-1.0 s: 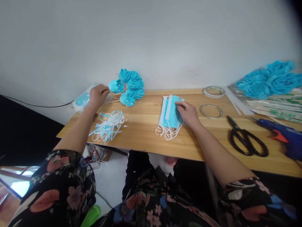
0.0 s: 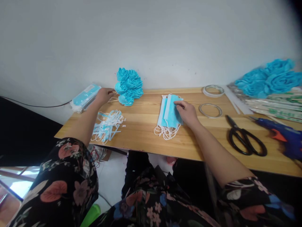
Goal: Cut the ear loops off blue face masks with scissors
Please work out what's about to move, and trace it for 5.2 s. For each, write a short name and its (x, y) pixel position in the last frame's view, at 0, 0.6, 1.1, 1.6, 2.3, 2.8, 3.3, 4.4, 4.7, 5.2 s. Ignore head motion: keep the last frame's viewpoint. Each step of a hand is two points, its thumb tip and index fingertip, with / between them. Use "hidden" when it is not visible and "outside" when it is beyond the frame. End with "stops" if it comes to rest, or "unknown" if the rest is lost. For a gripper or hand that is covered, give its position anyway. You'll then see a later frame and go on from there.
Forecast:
bundle of thin white nose-wire strips: (107, 98) (107, 98) hidden hidden hidden (98, 99) (99, 99) (93, 92) (91, 90) (136, 110)
left hand: (114, 93)/(115, 92) (102, 96)/(104, 93) (109, 94)/(113, 92) (112, 96)/(115, 95) (107, 97)/(111, 97) (106, 99)/(109, 99) (103, 98)/(103, 100) unknown
right hand: (178, 106)/(173, 103) (178, 106)/(173, 104) (163, 96)/(156, 91) (110, 98)/(110, 101) (113, 99)/(112, 102) (115, 100)/(115, 103) (114, 102)/(114, 103) (161, 125)/(153, 129) (161, 129)/(153, 130) (144, 106)/(134, 91)

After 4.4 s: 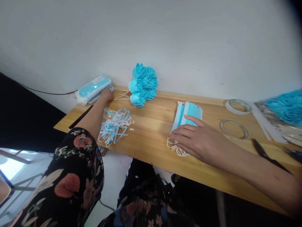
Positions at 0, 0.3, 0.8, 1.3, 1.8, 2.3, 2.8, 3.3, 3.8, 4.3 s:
bundle of thin white nose-wire strips: (105, 87) (102, 83) (155, 114) (157, 121) (166, 125) (166, 133) (167, 141) (171, 138) (167, 126) (174, 123)
right hand: (179, 139)/(168, 141) (179, 145)/(169, 145) (167, 117)/(158, 96) (164, 126)/(157, 110) (160, 121)/(164, 124) (162, 133)/(161, 129) (172, 143)/(172, 144) (177, 139)/(176, 138) (175, 134)/(178, 134) (179, 129)/(180, 137)

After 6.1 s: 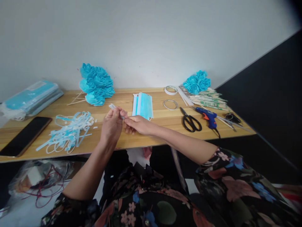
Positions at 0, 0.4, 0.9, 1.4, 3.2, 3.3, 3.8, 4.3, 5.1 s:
bundle of thin white nose-wire strips: (118, 112) (119, 113) (100, 112) (54, 95) hidden (71, 94) (71, 95) (73, 94) (74, 96)
left hand: (117, 105)/(119, 111) (116, 105)/(118, 109) (108, 109)/(109, 110) (63, 101)/(61, 103) unknown
right hand: (122, 119)/(126, 129) (125, 119)/(127, 123) (124, 121)/(124, 127) (164, 120)/(159, 120) (169, 126)/(167, 127) (169, 126)/(167, 127) (169, 126)/(167, 127) (169, 125)/(166, 126) (166, 122)/(163, 124)

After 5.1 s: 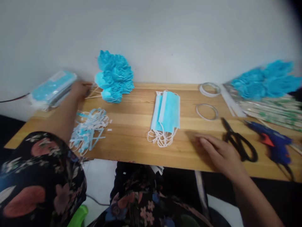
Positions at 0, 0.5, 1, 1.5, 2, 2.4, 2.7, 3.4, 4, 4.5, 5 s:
stack of blue face masks: (168, 112) (168, 112) (170, 111) (167, 114) (177, 98) (163, 106) (162, 107) (190, 96) (163, 111) stops
left hand: (91, 87)/(91, 86) (79, 88)/(80, 81) (156, 116)/(153, 105) (167, 108)/(166, 110) (156, 101)/(153, 100) (157, 101)/(155, 104) (161, 108)/(160, 103) (157, 105)/(155, 99) (161, 105)/(159, 102) (162, 109)/(159, 101) (163, 109)/(160, 102)
right hand: (201, 141)/(195, 141) (174, 113)/(168, 111) (164, 115)/(165, 106) (170, 115)/(167, 101) (185, 99)/(180, 91) (171, 110)/(164, 109) (161, 112)/(162, 114) (191, 99)/(184, 95) (163, 111)/(161, 113) (163, 114)/(161, 115) (164, 114)/(164, 116)

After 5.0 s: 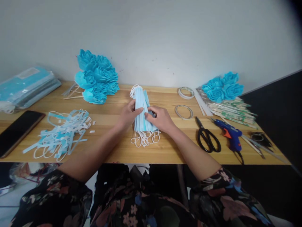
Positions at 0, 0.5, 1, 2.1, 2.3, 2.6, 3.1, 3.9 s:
stack of blue face masks: (144, 110) (145, 111) (173, 95) (146, 108) (146, 108) (145, 108) (145, 110) (161, 96)
stack of blue face masks: (139, 112) (139, 112) (137, 108) (139, 110) (139, 111) (140, 111) (139, 111) (128, 101)
left hand: (144, 109)/(142, 102) (143, 110)/(141, 104) (135, 104)/(134, 99) (143, 105)/(141, 101) (143, 106)/(141, 100) (144, 106)/(141, 101) (143, 108)/(140, 102) (127, 99)/(128, 92)
right hand: (145, 114)/(146, 116) (144, 113)/(151, 118) (175, 98)/(170, 92) (147, 111)/(142, 110) (144, 112)/(143, 111) (143, 114)/(144, 112) (147, 112)/(143, 113) (166, 95)/(169, 88)

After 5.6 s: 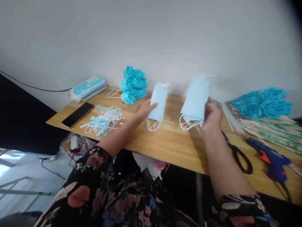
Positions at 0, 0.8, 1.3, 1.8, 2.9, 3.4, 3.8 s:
stack of blue face masks: (196, 100) (167, 105) (168, 108) (164, 109) (164, 111) (169, 111) (165, 113)
stack of blue face masks: (158, 103) (176, 103) stops
left hand: (158, 105)/(156, 104) (164, 106)/(159, 99) (163, 108)/(164, 105) (170, 110)/(165, 108) (166, 108)/(162, 111) (164, 108)/(160, 111) (167, 109)/(163, 113)
right hand: (201, 105)/(200, 98) (171, 112)/(173, 113) (169, 114)/(169, 109) (165, 114)/(165, 107) (166, 114)/(165, 108) (174, 112)/(171, 108) (165, 114)/(164, 109)

